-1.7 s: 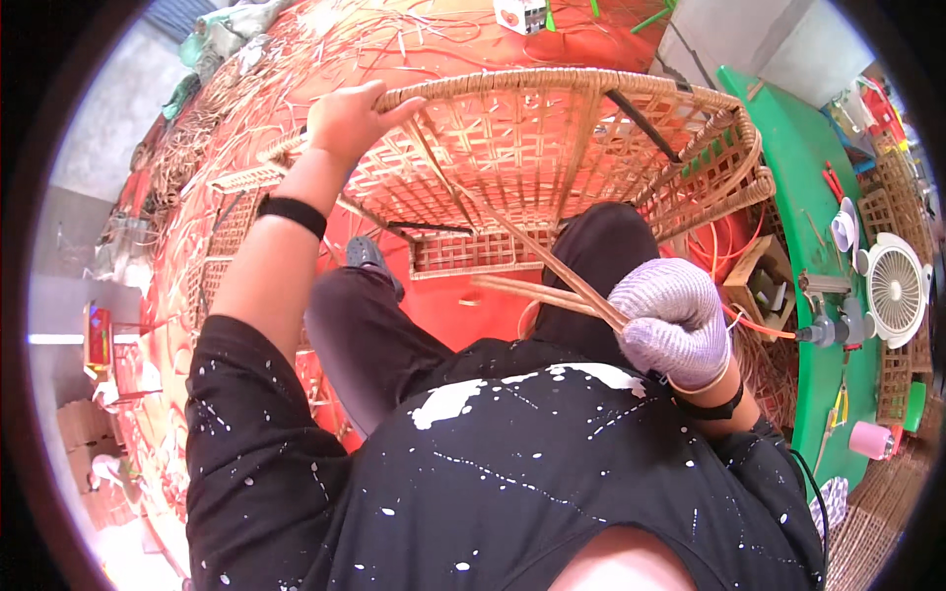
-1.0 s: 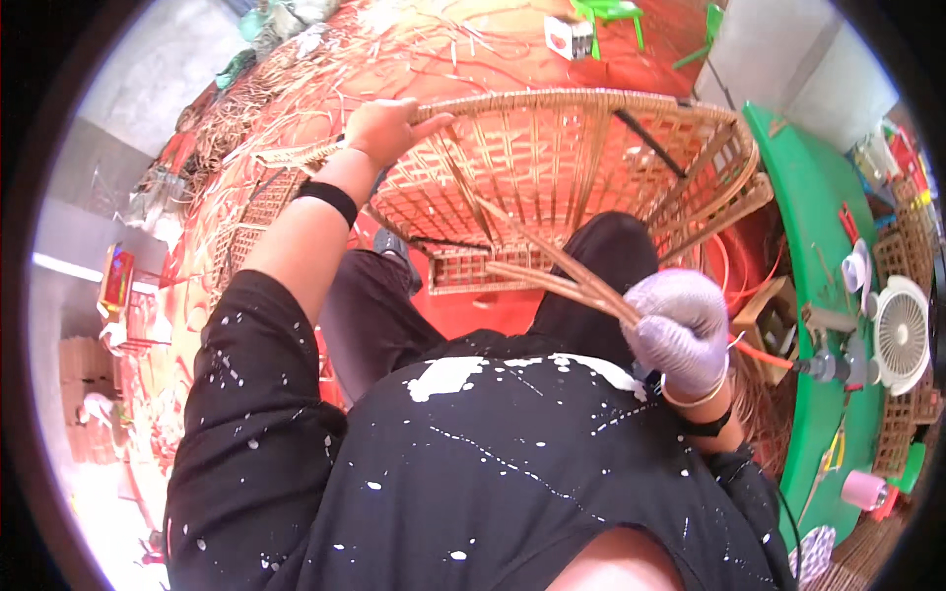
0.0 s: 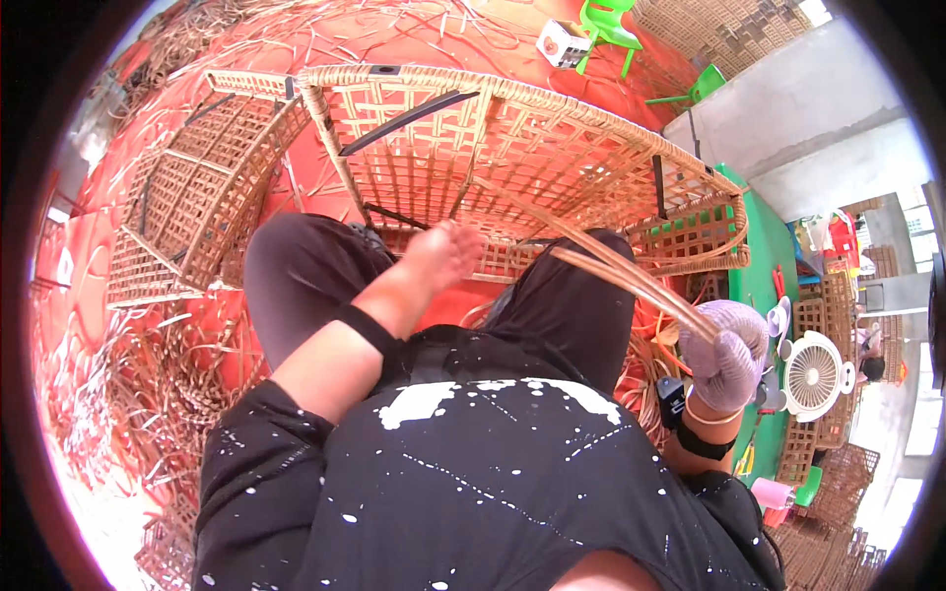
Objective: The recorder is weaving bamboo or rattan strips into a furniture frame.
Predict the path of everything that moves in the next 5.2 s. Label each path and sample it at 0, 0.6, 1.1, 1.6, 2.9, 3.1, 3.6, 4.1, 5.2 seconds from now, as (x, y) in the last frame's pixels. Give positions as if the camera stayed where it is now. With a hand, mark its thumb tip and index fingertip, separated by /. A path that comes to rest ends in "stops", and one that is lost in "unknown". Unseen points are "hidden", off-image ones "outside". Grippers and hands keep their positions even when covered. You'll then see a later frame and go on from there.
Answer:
long flat rattan strip: (636, 278) (532, 298) (500, 276) (505, 270) (508, 290) (493, 294) (484, 254) (455, 269) (449, 269)
left hand: (452, 219)/(469, 230) (478, 204)/(493, 215) (480, 212)/(487, 220) (483, 219)/(484, 221) (469, 198)/(470, 184) (459, 185)/(473, 184) (471, 193)/(476, 189) (467, 189)/(479, 190) (473, 188)/(473, 185)
right hand: (721, 342)/(705, 346) (637, 239)/(631, 216) (450, 192)/(482, 193) (465, 182)/(482, 190) (456, 209)/(467, 230) (444, 215)/(453, 237) (459, 185)/(474, 201) (457, 184)/(457, 187) (465, 209)/(481, 208)

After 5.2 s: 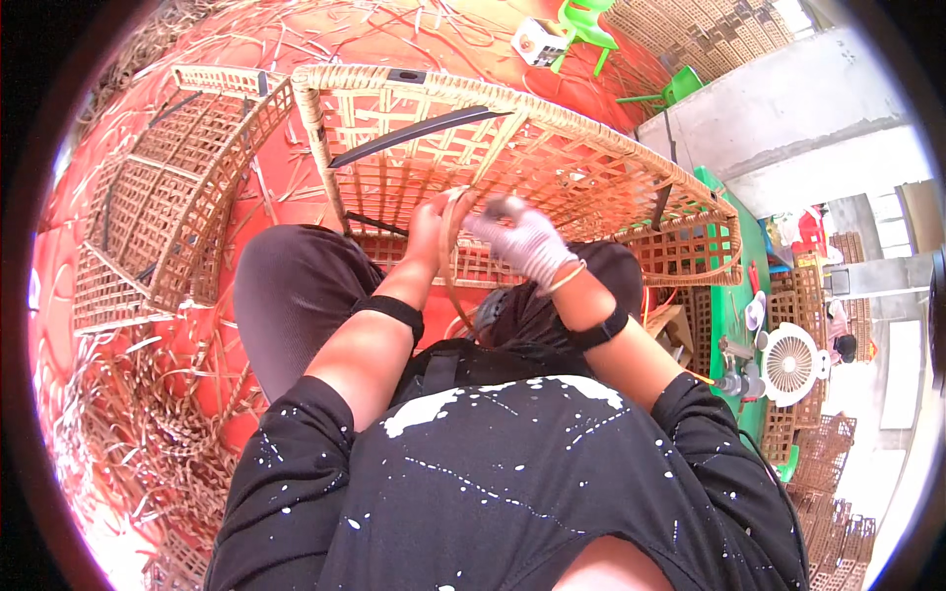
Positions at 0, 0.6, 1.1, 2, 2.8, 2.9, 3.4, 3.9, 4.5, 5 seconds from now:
woven rattan furniture frame: (525, 167) (518, 165) (523, 173) (527, 172) (523, 189) (526, 187) (531, 176) (525, 183) (526, 189) (528, 177)
long flat rattan strip: (448, 281) (437, 262) (455, 266) (428, 248) (509, 237) (510, 222) (438, 173) (499, 203) (514, 240) (421, 249)
right hand: (475, 221)/(486, 218) (473, 199)/(479, 191) (486, 220)/(492, 250) (474, 176)/(472, 173) (494, 260)/(496, 293) (486, 301)/(495, 320) (468, 185)/(469, 185) (503, 223)/(516, 226) (490, 314)/(498, 338) (508, 211)/(506, 207)

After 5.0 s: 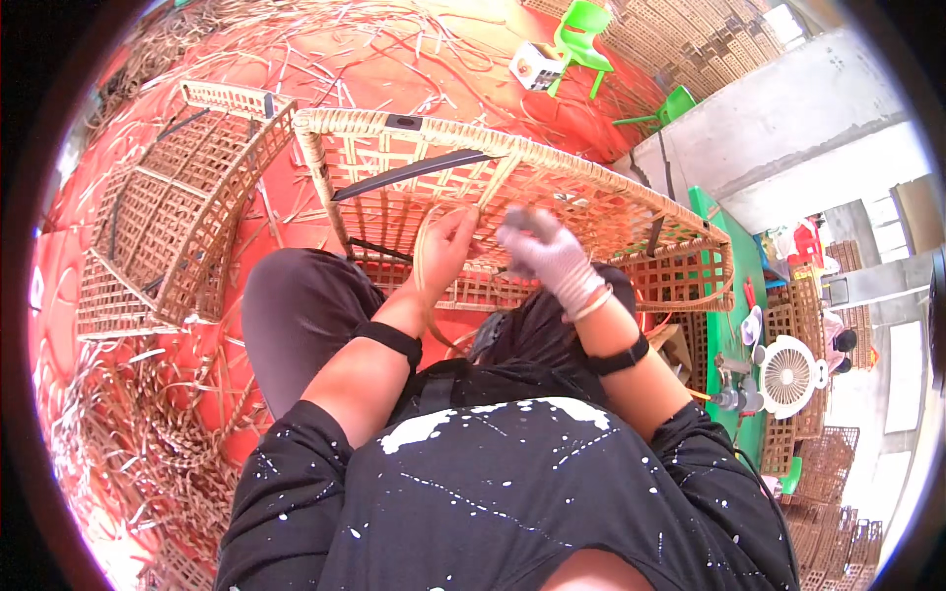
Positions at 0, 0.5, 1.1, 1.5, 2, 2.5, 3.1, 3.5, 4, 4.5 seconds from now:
woven rattan furniture frame: (520, 202) (523, 193) (520, 206) (522, 208) (517, 209) (516, 197) (517, 215) (520, 217) (540, 217) (522, 219)
long flat rattan strip: (418, 273) (434, 274) (490, 225) (479, 250) (420, 274) (445, 270) (478, 265) (399, 196) (421, 251) (481, 246)
left hand: (471, 217)/(478, 219) (477, 220)/(481, 212) (476, 231)/(471, 219) (480, 230)/(470, 214) (468, 208)/(475, 220) (485, 225)/(486, 209) (480, 228)/(472, 206) (456, 202)/(462, 219) (476, 226)/(482, 217) (476, 224)/(471, 197)
right hand: (500, 236)/(499, 232) (480, 215)/(488, 207) (496, 228)/(507, 239) (480, 263)/(486, 284) (490, 218)/(496, 205) (482, 219)/(500, 203) (481, 295)/(480, 324) (486, 204)/(486, 199) (477, 217)/(498, 201) (491, 275)/(503, 286)

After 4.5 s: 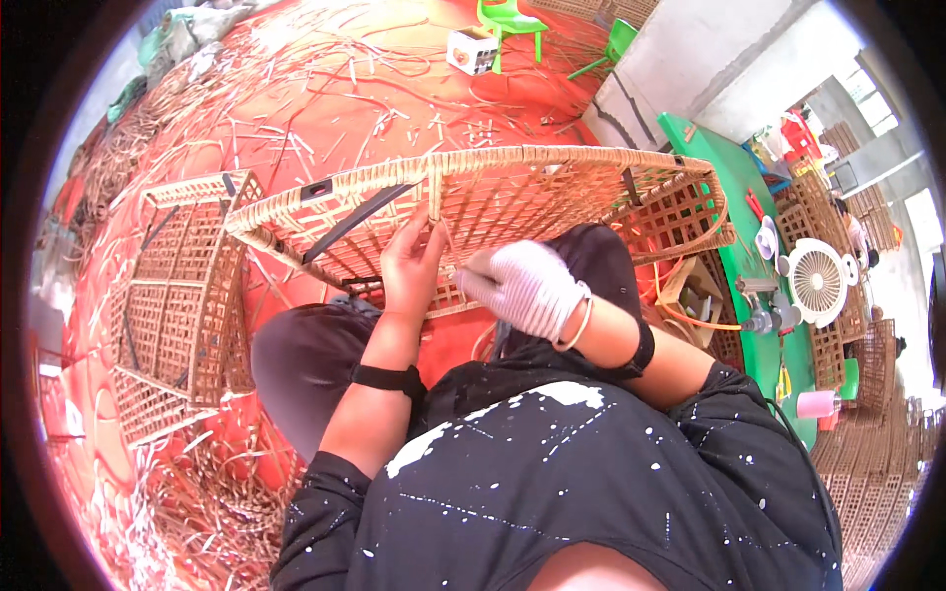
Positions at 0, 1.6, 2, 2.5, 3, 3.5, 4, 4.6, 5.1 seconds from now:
long flat rattan strip: (451, 251) (344, 283) (458, 198) (464, 230) (358, 298) (359, 286) (346, 279) (460, 277) (338, 299)
left hand: (444, 230)/(431, 207) (435, 222)/(446, 221) (440, 224)/(441, 211) (453, 231)/(447, 212) (430, 209)/(450, 216) (436, 230)/(414, 205) (422, 226)/(428, 206) (434, 234)/(421, 207) (419, 211)/(433, 218)
right hand: (461, 279)/(480, 284) (459, 215)/(460, 198) (470, 210)/(489, 208) (470, 253)/(487, 265) (454, 209)/(453, 207) (441, 204)/(451, 202) (447, 213)/(454, 200) (450, 266)/(462, 263) (448, 235)/(447, 226)

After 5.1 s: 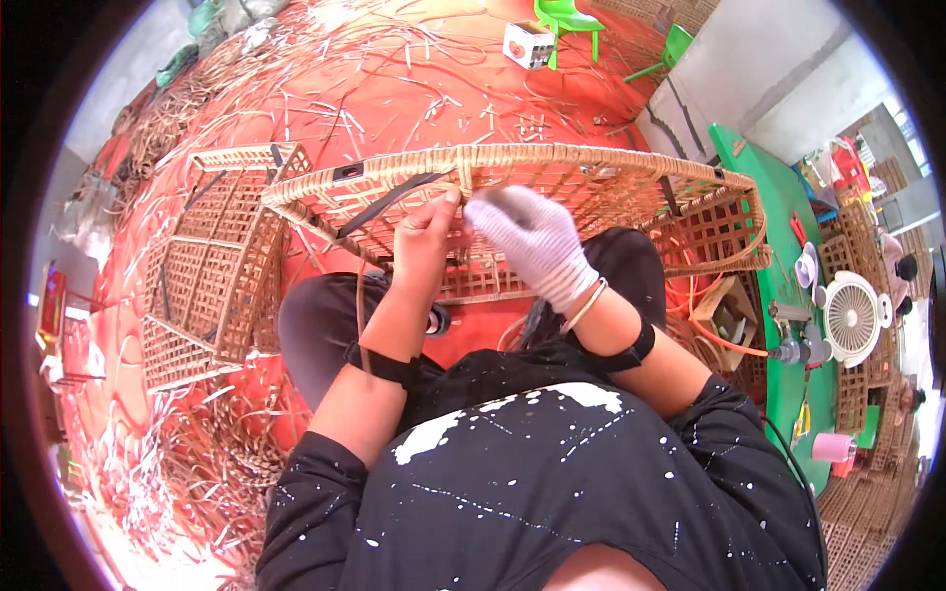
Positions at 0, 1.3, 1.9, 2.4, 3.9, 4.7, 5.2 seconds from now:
long flat rattan strip: (362, 273) (358, 271) (354, 239) (460, 181) (465, 220) (450, 229) (419, 182)
left hand: (449, 196)/(463, 204) (462, 194)/(474, 192) (459, 219)/(443, 189) (457, 206)/(449, 187) (456, 205)/(456, 185) (459, 201)/(456, 184) (457, 186)/(465, 181)
right hand: (470, 222)/(472, 213) (480, 215)/(484, 208) (465, 188)/(475, 183) (467, 192)/(475, 187) (481, 190)/(491, 184) (463, 260)/(468, 251) (478, 194)/(479, 181)

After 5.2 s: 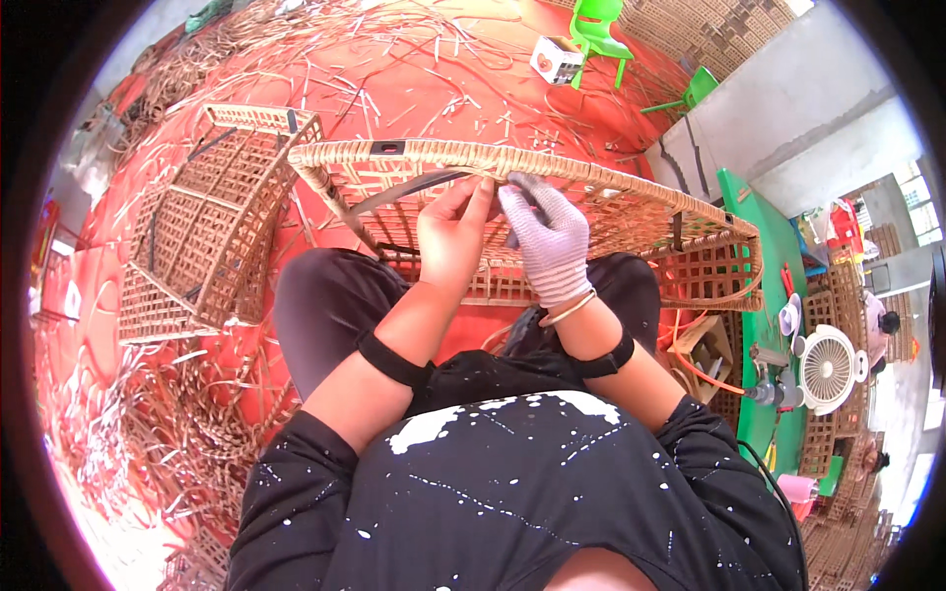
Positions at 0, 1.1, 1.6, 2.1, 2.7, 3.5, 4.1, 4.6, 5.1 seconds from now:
woven rattan furniture frame: (525, 219) (533, 217) (549, 221) (590, 223) (593, 230) (567, 218) (572, 241) (577, 255) (562, 271)
long flat rattan strip: (451, 173) (409, 223) (490, 185) (476, 177) (474, 185) (497, 224) (490, 327) (491, 200) (461, 160)
left hand: (488, 184)/(494, 181) (490, 216)/(484, 179) (491, 206)/(488, 185) (481, 201)/(466, 176) (485, 194)/(484, 185) (475, 216)/(472, 189) (484, 257)/(495, 218) (490, 199)/(487, 192) (480, 186)/(466, 203)
right hand: (509, 197)/(511, 184) (501, 184)/(508, 176) (499, 197)/(502, 193) (490, 192)/(496, 195) (507, 206)/(512, 191) (500, 185)/(492, 200) (481, 267)/(473, 281) (552, 238)/(580, 208) (556, 265)/(582, 238)

